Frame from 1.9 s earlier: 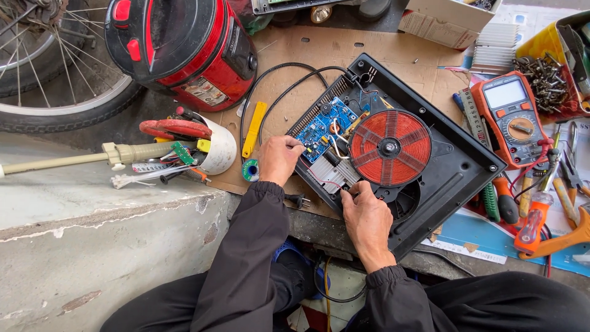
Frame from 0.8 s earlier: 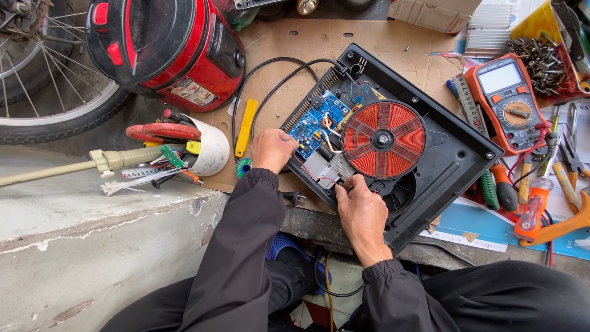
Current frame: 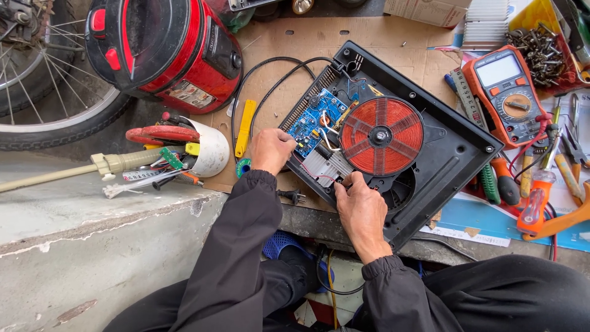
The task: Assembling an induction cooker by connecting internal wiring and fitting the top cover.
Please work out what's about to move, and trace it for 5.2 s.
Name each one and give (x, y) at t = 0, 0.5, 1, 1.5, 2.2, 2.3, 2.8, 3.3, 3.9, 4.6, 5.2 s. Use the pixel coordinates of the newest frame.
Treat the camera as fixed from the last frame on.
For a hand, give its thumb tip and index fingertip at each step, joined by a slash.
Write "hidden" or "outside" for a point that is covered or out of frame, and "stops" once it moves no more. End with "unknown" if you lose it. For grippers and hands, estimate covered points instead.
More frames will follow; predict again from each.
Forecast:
left hand: (289, 144)/(291, 141) (289, 141)/(289, 138) (293, 140)/(294, 137) (288, 144)/(286, 143) (291, 146)/(286, 146) (292, 145)/(286, 146) (282, 156)/(280, 154) (301, 171)/(291, 178) (300, 162)/(301, 169) stops
right hand: (338, 188)/(345, 188) (338, 188)/(345, 187) (338, 188)/(345, 187) (338, 188)/(346, 188) (339, 187)/(347, 189) (340, 188)/(348, 189) (340, 200)/(349, 189) (348, 112)/(352, 96) (299, 133)/(313, 127) (318, 131)/(330, 116) (319, 132)/(334, 123)

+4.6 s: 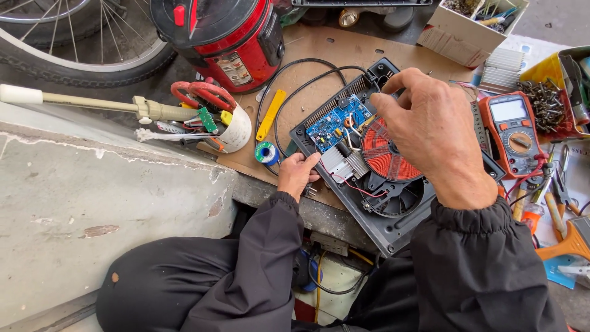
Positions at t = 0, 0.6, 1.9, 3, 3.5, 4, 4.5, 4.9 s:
left hand: (317, 155)/(317, 162) (316, 154)/(316, 160) (329, 171)/(304, 155) (333, 180)/(309, 161) (331, 180)/(309, 160) (330, 181)/(301, 157) stops
right hand: (380, 99)/(389, 92) (380, 101)/(390, 98) (378, 104)/(387, 101) (343, 187)/(344, 183) (342, 188)/(339, 187) (341, 187)/(341, 187) (342, 186)/(342, 186) (343, 206)/(341, 204)

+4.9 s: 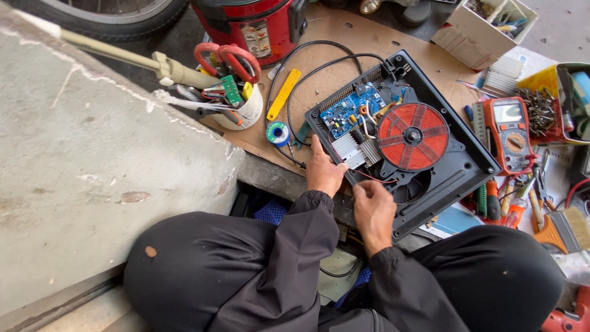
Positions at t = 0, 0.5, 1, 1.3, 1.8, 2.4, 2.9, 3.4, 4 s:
left hand: (344, 165)/(314, 136) (346, 165)/(322, 147) (348, 164)/(337, 158) (348, 165)/(338, 159) (347, 168)/(341, 162) (335, 148)/(335, 149) (337, 146)/(336, 152) (335, 134)/(332, 144) (334, 123)/(327, 138)
right hand: (357, 189)/(355, 187) (367, 177)/(363, 177) (363, 174)/(363, 169) (362, 174)/(364, 169) (361, 171)/(360, 169) (476, 56)/(491, 22) (464, 44)/(476, 19) (467, 38)/(476, 20) (463, 47)/(472, 27)

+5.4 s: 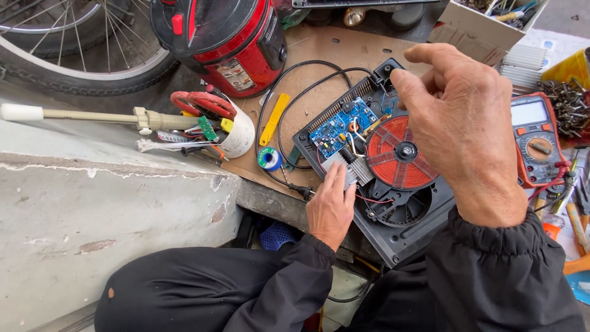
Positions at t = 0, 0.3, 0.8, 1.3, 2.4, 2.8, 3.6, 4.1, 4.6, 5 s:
left hand: (353, 186)/(341, 163) (355, 191)/(342, 165) (364, 194)/(354, 170) (356, 187)/(347, 170) (346, 187)/(339, 183) (341, 191)/(337, 183) (286, 177)/(302, 187) (332, 131)/(320, 115) (349, 111)/(337, 97) (341, 120)/(344, 112)
right hand: (402, 76)/(409, 52) (404, 76)/(409, 53) (395, 80)/(398, 60) (394, 85)/(397, 67) (381, 82)/(393, 58) (382, 82)/(391, 60) (446, 57)/(436, 101) (444, 65)/(445, 54) (428, 66)/(428, 57) (415, 66)/(415, 58)

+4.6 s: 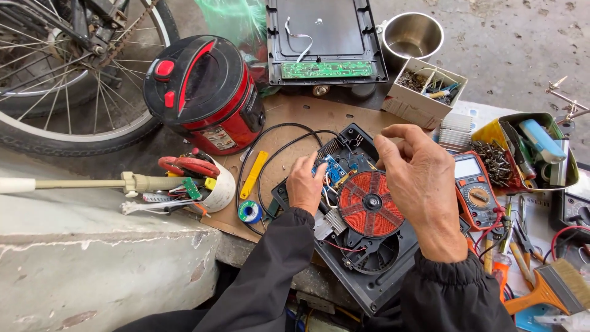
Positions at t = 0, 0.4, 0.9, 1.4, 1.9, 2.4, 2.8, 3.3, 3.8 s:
black cooker top cover with green circuit board: (324, 35) (324, 35) (324, 35) (324, 35) (324, 35) (324, 35) (324, 35) (339, 17) (354, 16)
left hand: (326, 165)/(316, 152) (320, 172)/(323, 164) (324, 179)/(329, 168) (319, 182)/(328, 170) (337, 175)/(341, 164) (331, 176)/(341, 162) (302, 91)/(301, 100) (299, 72)/(305, 71) (297, 65)/(306, 63)
right hand: (380, 141)/(380, 133) (371, 139)/(372, 133) (366, 141)/(367, 135) (372, 144)/(372, 136) (377, 145)/(376, 137) (368, 163)/(374, 152) (366, 181)/(372, 170) (360, 203)/(369, 190) (479, 234)/(492, 218)

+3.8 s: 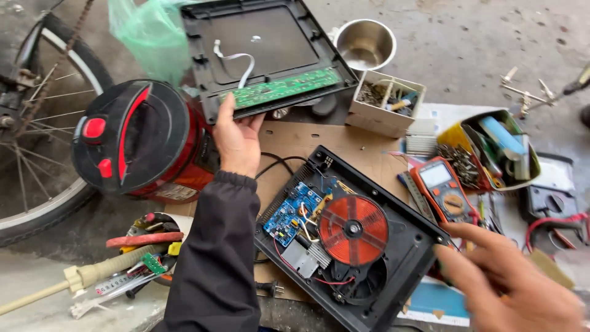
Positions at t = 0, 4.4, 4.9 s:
left hand: (228, 100)/(237, 95) (285, 258)/(269, 237) (281, 246)/(267, 226)

